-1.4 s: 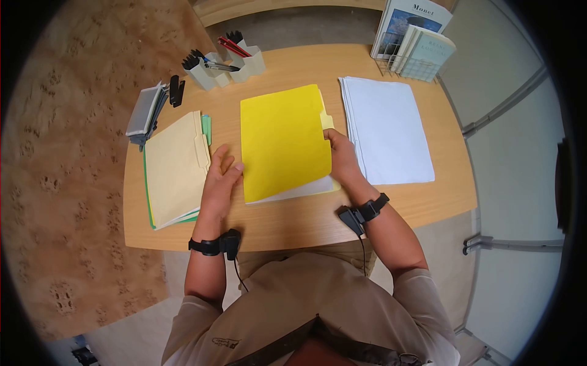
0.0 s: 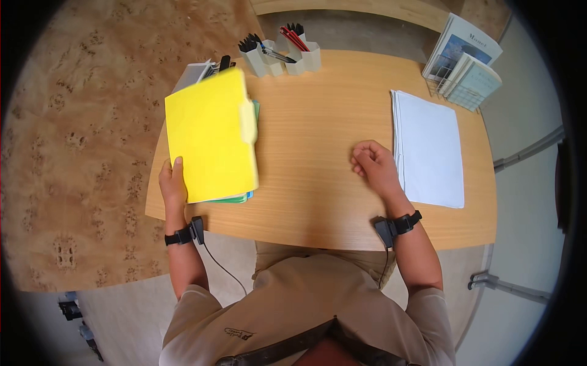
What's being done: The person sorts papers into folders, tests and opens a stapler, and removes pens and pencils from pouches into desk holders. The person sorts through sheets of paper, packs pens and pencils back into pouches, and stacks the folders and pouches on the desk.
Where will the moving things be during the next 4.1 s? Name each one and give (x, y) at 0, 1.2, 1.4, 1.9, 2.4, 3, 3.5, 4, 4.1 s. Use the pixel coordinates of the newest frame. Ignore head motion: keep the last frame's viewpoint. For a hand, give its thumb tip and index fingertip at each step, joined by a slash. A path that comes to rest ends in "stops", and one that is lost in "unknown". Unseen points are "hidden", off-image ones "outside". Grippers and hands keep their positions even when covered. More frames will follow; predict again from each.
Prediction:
yellow folder: (211, 137) (240, 142) (294, 146) (318, 150) (320, 148) (319, 151) (314, 149) (307, 155) (307, 156)
black stapler: (226, 63) (226, 63) (226, 63) (226, 63) (227, 69) (197, 89) (228, 117) (234, 140) (235, 140)
left hand: (179, 157)/(184, 160) (199, 157)/(210, 154) (245, 161)/(250, 161) (230, 103)/(227, 104) (228, 77)/(216, 78) (192, 92)/(205, 89) (215, 115)/(230, 114) (234, 145)/(237, 138) (235, 144)/(237, 138)
right hand: (356, 151)/(353, 152) (355, 152)/(352, 156) (358, 150)/(352, 150) (353, 156)/(347, 148) (352, 157)/(347, 148) (350, 158)/(346, 148) (357, 154)/(350, 145) (350, 162)/(343, 152) (349, 163)/(343, 152)

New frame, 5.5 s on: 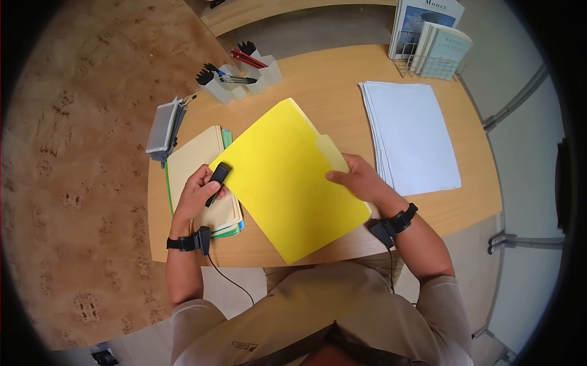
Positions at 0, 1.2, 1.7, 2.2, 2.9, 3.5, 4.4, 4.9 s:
yellow folder: hidden (291, 175) (289, 174) (288, 169) (258, 159) (203, 186) (189, 189) (194, 191)
black stapler: (217, 182) (186, 162) (192, 115) (201, 99) (197, 104) stops
stack of manila and colored folders: (194, 163) (194, 163) (194, 163) (194, 163) (194, 163) (194, 163) (221, 183) (222, 190)
left hand: (218, 181)/(215, 181) (186, 158)/(192, 154) (196, 114)/(188, 115) (202, 106)/(198, 100) (220, 172)/(218, 157) (187, 200)/(169, 188) (230, 224)/(230, 195) (315, 198)/(308, 164)

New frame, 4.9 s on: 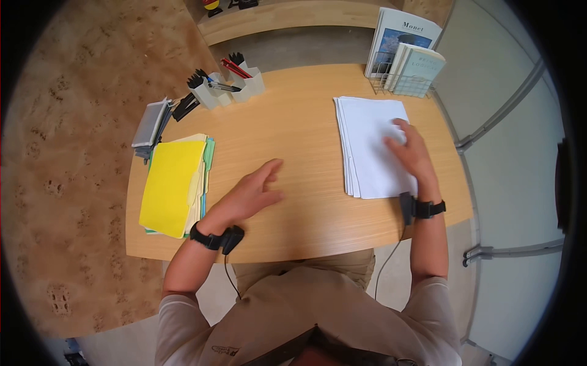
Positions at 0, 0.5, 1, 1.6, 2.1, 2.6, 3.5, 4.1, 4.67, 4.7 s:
stack of white paper: (374, 146) (348, 149) (313, 167) (308, 167) (310, 167) (299, 171) (305, 169) (305, 165) (264, 184) (263, 183)
white paper sheet: hidden hidden hidden hidden (311, 165) (360, 151) (401, 148) stops
left hand: (284, 196)/(280, 166) (321, 172)/(315, 153) (279, 188)/(283, 177) (266, 171)/(259, 174) (266, 168)/(259, 172) (263, 169)/(260, 167) (262, 167)/(260, 168) (261, 166)/(259, 162) (260, 153)/(261, 155) (260, 152)/(262, 155)
right hand: (387, 140)/(395, 122) (370, 162)/(384, 143) (338, 170)/(346, 147) (340, 163)/(347, 153) (343, 156)/(348, 158) (390, 146)/(389, 151) (336, 161)/(349, 155) (342, 152)/(347, 152) (341, 148)/(339, 149) (340, 148)/(338, 149)

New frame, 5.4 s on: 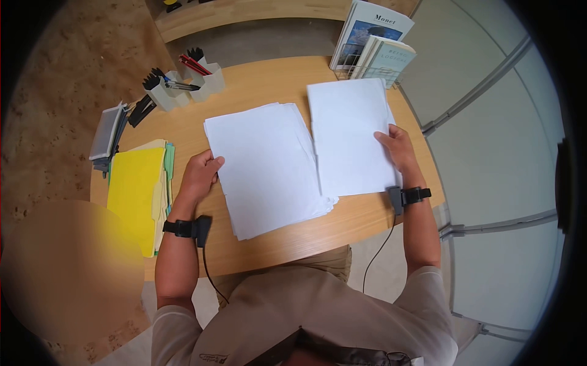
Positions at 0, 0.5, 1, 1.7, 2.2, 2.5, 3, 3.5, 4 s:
stack of white paper: (267, 169) (269, 173) (272, 179) (228, 175) (269, 168) (268, 170) (319, 188) stops
white paper sheet: (352, 137) (371, 147) (374, 144) (374, 144) hidden hidden hidden hidden hidden
white paper sheet: hidden hidden (262, 170) (283, 162) (370, 149) (366, 149) (372, 145) (372, 145) hidden
white paper sheet: hidden hidden hidden hidden hidden hidden (257, 163) (270, 155) (363, 135)
white paper sheet: hidden hidden hidden hidden hidden hidden hidden (208, 133) (244, 154)
left hand: (223, 159)/(224, 163) (224, 159)/(225, 165) (225, 157)/(224, 161) (217, 150)/(218, 159) (220, 152)/(220, 160) (218, 152)/(219, 159) (215, 148)/(219, 151) (218, 149)/(222, 146) (205, 143)/(211, 142)
right hand: (376, 134)/(374, 132) (387, 141)/(397, 129) (300, 149)/(306, 140) (316, 142)/(313, 140) (391, 133)/(391, 130) (380, 143)/(386, 131) (303, 144)/(307, 140) (307, 134)/(306, 138) (390, 124)/(387, 128)

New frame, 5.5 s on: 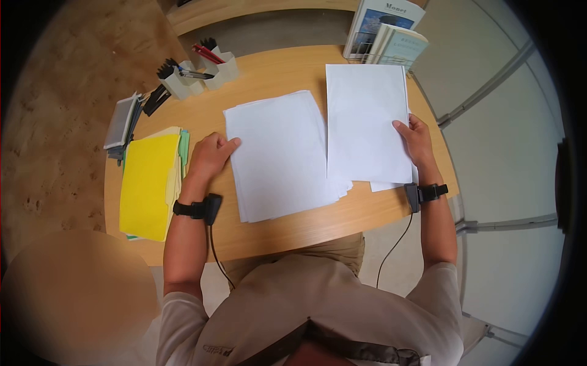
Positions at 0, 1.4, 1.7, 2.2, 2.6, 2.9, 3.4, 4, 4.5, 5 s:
stack of white paper: (283, 156) (313, 134) (313, 134) (313, 134) (313, 134) (313, 134) (313, 134) (242, 162) (284, 155) (300, 198)
white paper sheet: (368, 124) (388, 131) (388, 131) (388, 131) (388, 131) (388, 131) (388, 131) (388, 131) hidden hidden
white paper sheet: hidden (263, 154) (259, 150) (232, 165) (218, 160) (252, 166) (296, 152) (298, 159) (387, 133) (383, 131)
left hand: (238, 141)/(224, 150) (226, 138)/(225, 138) (219, 137)/(223, 135) (192, 143)/(195, 141) (180, 151)/(185, 145) (210, 148)/(216, 141) (233, 130)/(235, 133) (236, 138)/(230, 142) (234, 140)/(231, 145) (226, 125)/(229, 128)
right hand: (394, 122)/(393, 117) (314, 162)/(317, 141) (313, 161)/(316, 142) (310, 167)/(313, 136) (311, 166)/(312, 139) (313, 160)/(313, 140) (325, 141)/(321, 138) (328, 144)/(323, 142) (410, 113)/(415, 107) (370, 126)/(367, 121)

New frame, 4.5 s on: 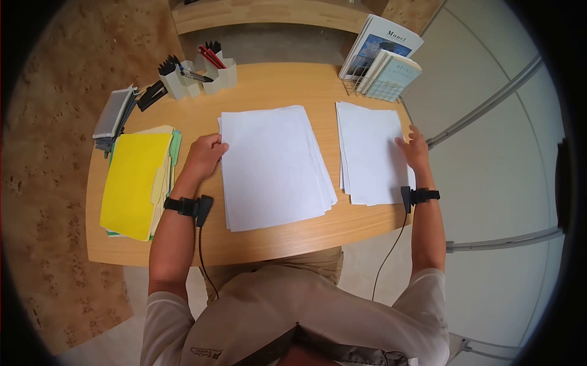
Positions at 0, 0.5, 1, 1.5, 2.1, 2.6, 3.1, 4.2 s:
stack of white paper: (274, 167) (287, 210) (267, 169) (274, 168) (293, 170) (327, 194) stops
white paper sheet: hidden (268, 150) (349, 145) (369, 152) (374, 150) (374, 150) hidden hidden
white paper sheet: hidden hidden hidden hidden (267, 163) (273, 158) (369, 129) (391, 154)
white paper sheet: hidden hidden hidden hidden hidden hidden (250, 162) (312, 163)
left hand: (226, 147)/(222, 151) (223, 131)/(225, 134) (225, 145)/(219, 149) (237, 153)/(219, 148) (227, 148)/(222, 150) (233, 140)/(233, 139) (216, 133)/(218, 134) (249, 143)/(247, 148)
right hand: (397, 136)/(402, 131) (361, 146)/(357, 141) (378, 135)/(375, 131) (365, 158)/(375, 140) (348, 150)/(352, 139) (302, 143)/(302, 151) (398, 119)/(390, 122) (333, 155)/(333, 144)

